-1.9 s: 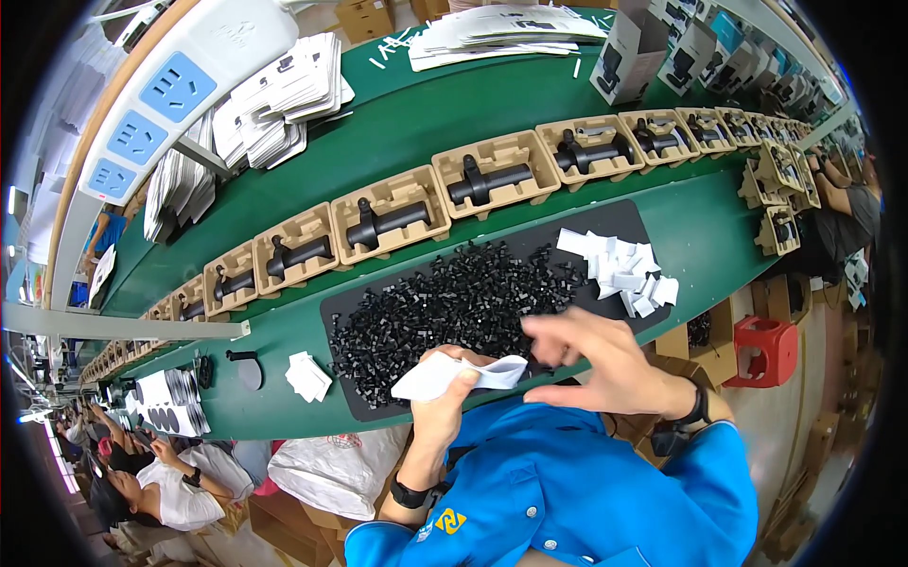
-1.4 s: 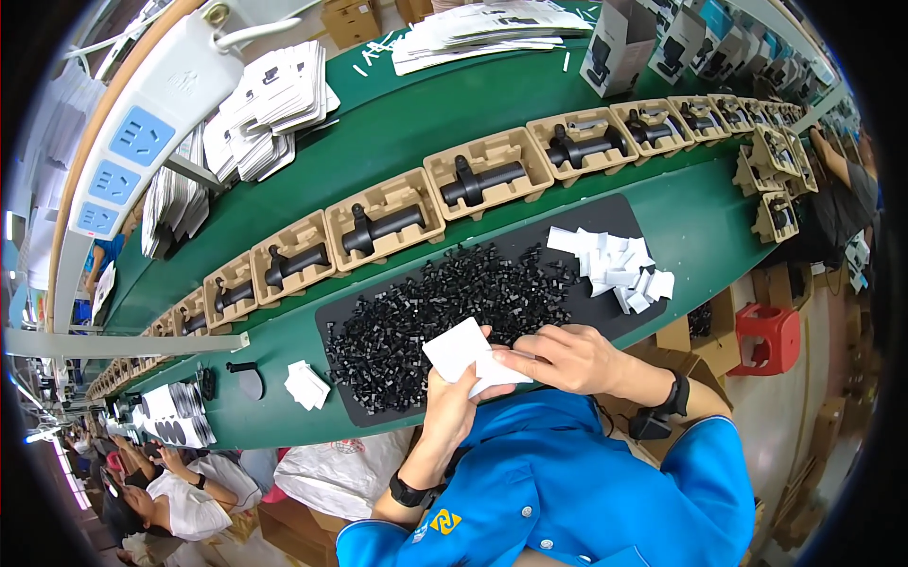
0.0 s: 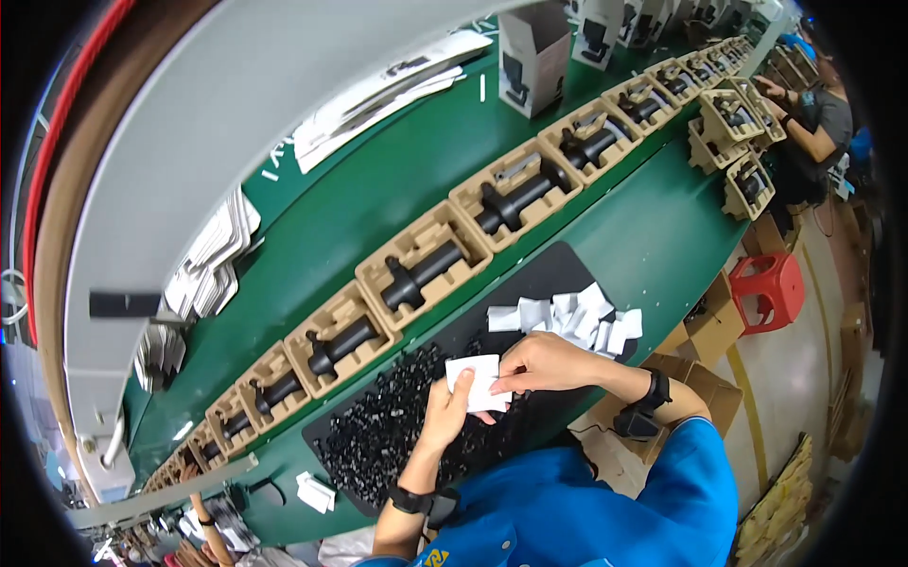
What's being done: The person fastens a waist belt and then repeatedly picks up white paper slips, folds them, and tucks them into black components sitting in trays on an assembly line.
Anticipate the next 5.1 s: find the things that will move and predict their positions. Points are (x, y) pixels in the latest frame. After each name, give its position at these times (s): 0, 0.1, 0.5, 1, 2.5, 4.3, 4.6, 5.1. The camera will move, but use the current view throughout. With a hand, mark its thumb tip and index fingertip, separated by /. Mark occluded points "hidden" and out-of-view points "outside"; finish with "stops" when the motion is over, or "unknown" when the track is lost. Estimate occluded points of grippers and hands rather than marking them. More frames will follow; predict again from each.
stack of white paper pouches: (470, 377) (423, 367) (373, 416) (377, 443) (395, 505) (257, 526) (302, 514) (345, 510)
white paper pouch: (491, 397) (504, 344) (551, 170) (548, 172) stops
black round plate with arm: (268, 492) (268, 492) (268, 492) (268, 492) (268, 492) (300, 502) (326, 451) (471, 223)
left hand: (456, 368)/(477, 369) (409, 364)/(434, 361) (354, 407)/(380, 403) (378, 442)/(386, 423) (412, 507)/(420, 490) (266, 520)/(254, 503) (316, 517)/(305, 502) (370, 514)/(360, 493)
right hand: (501, 386)/(518, 385) (520, 331)/(531, 331) (562, 178)/(567, 183) (525, 214)/(535, 190) (405, 521)/(385, 504) (292, 524)/(280, 495) (327, 468)/(325, 447) (477, 217)/(470, 190)

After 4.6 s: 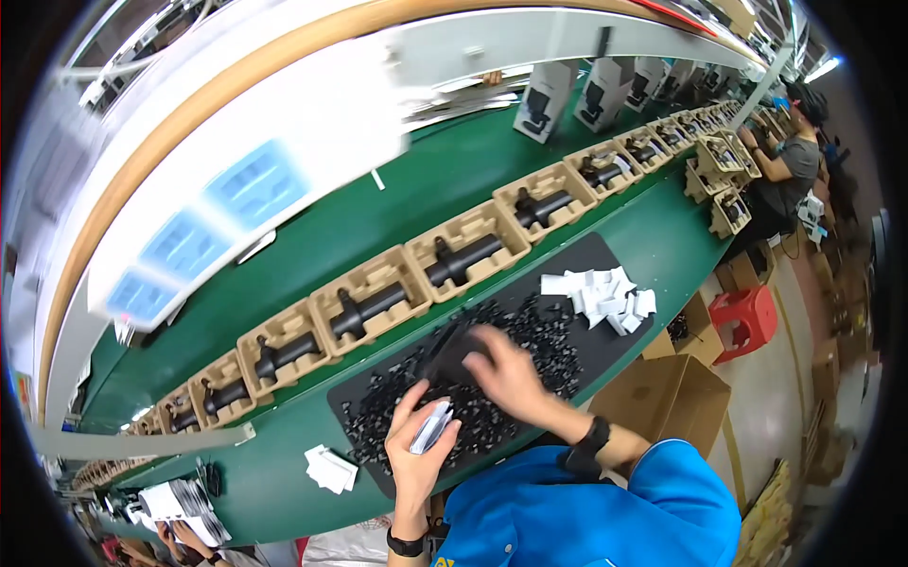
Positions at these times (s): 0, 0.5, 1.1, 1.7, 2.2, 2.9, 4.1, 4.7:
stack of white paper pouches: (431, 427) (495, 408) (507, 370) (469, 436) (445, 452) (480, 441) (428, 473) (421, 440)
white paper pouch: hidden hidden hidden hidden hidden (483, 453) (477, 455) (459, 466)
black round plate with arm: (453, 354) (568, 189) stops
left hand: (454, 426)/(442, 405) (526, 406)/(509, 386) (544, 370)/(522, 346) (504, 435)/(481, 410) (480, 451)/(460, 428) (511, 459)/(501, 423) (468, 467)/(451, 445) (449, 450)/(446, 422)
right hand: (472, 359)/(478, 330) (574, 185)/(573, 165) (576, 203)/(583, 188) (531, 377)/(524, 371) (517, 386)/(514, 380) (532, 451)/(500, 436) (492, 462)/(471, 441) (502, 442)/(463, 434)

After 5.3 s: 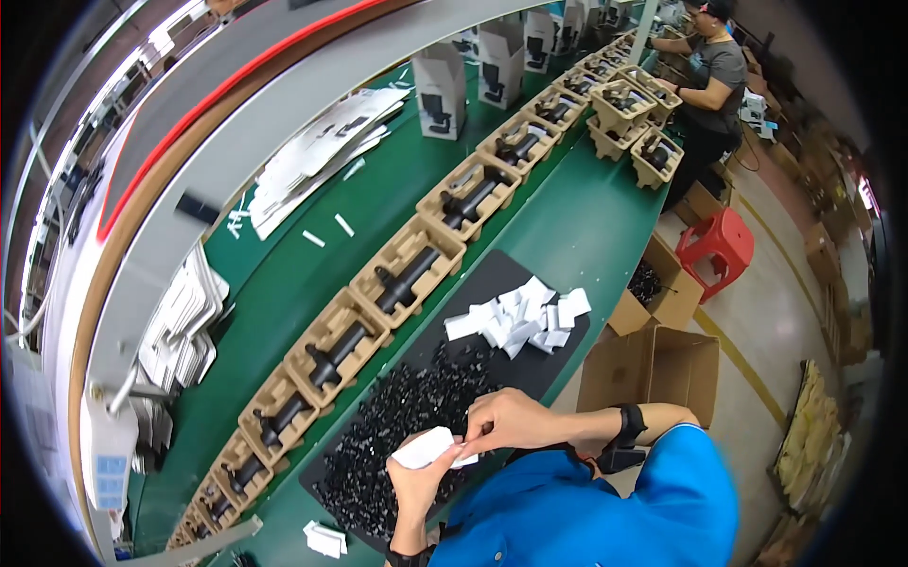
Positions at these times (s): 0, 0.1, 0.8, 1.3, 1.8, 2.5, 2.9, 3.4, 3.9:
stack of white paper pouches: (424, 448) (433, 438) (368, 471) (369, 470) (424, 447) (453, 426) (452, 433) (432, 534) (406, 539)
white paper pouch: (465, 458) (468, 448) (489, 169) (494, 174) (494, 174) (494, 174) (494, 174) hidden hidden
left hand: (457, 446)/(445, 435) (456, 435)/(446, 425) (362, 464)/(369, 463) (366, 472)/(375, 475) (429, 443)/(433, 446) (459, 422)/(460, 414) (463, 428)/(458, 411) (464, 533)/(466, 513) (435, 549)/(423, 523)
right hand: (468, 453)/(477, 444) (470, 447)/(480, 435) (499, 179)/(501, 181) (529, 169)/(530, 165) (535, 147)/(542, 138) (489, 305)/(461, 271) (484, 444)/(437, 403) (451, 547)/(447, 537) (403, 444)/(404, 432)

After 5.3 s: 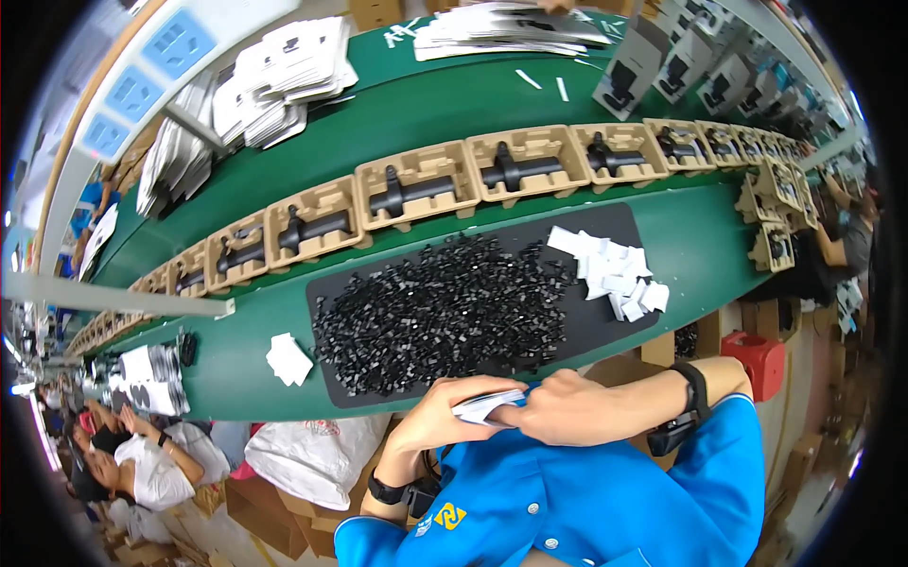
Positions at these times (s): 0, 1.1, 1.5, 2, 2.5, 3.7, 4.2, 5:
stack of white paper pouches: (484, 403) (444, 351) (437, 354) (483, 357) (405, 306) (485, 341) (446, 387) (361, 405)
white paper pouch: (490, 415) (482, 382) (486, 379) (529, 371) (593, 267) (610, 262) stops
left hand: (499, 429)/(513, 387) (456, 365)/(466, 339) (462, 369)/(465, 338) (515, 378)/(513, 348) (406, 309)/(412, 299) (503, 353)/(506, 330) (464, 391)/(475, 373) (389, 420)/(383, 386)
right hand: (527, 419)/(495, 407) (520, 380)/(492, 371) (518, 382)/(485, 370) (535, 372)/(535, 364) (602, 268)/(608, 272) (504, 371)/(490, 305) (471, 387)/(451, 376) (424, 324)/(422, 312)

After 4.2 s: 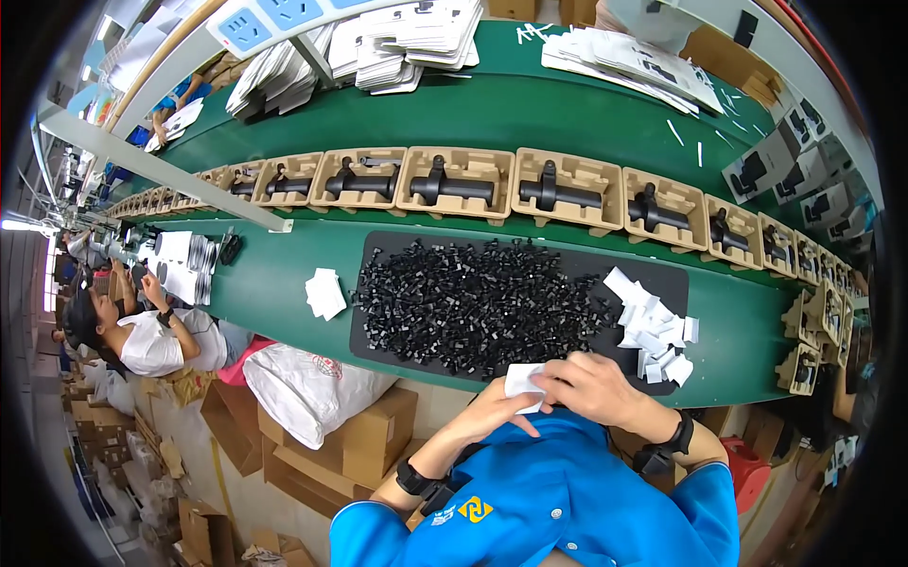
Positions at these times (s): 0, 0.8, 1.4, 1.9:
stack of white paper pouches: (525, 384) (426, 370) (432, 353) (480, 365)
left hand: (539, 393)/(550, 381) (451, 394)/(454, 360) (457, 386)/(462, 343) (486, 398)/(513, 359)
right hand: (552, 393)/(542, 376) (506, 316)/(509, 304) (490, 328)/(489, 324) (521, 408)/(505, 383)

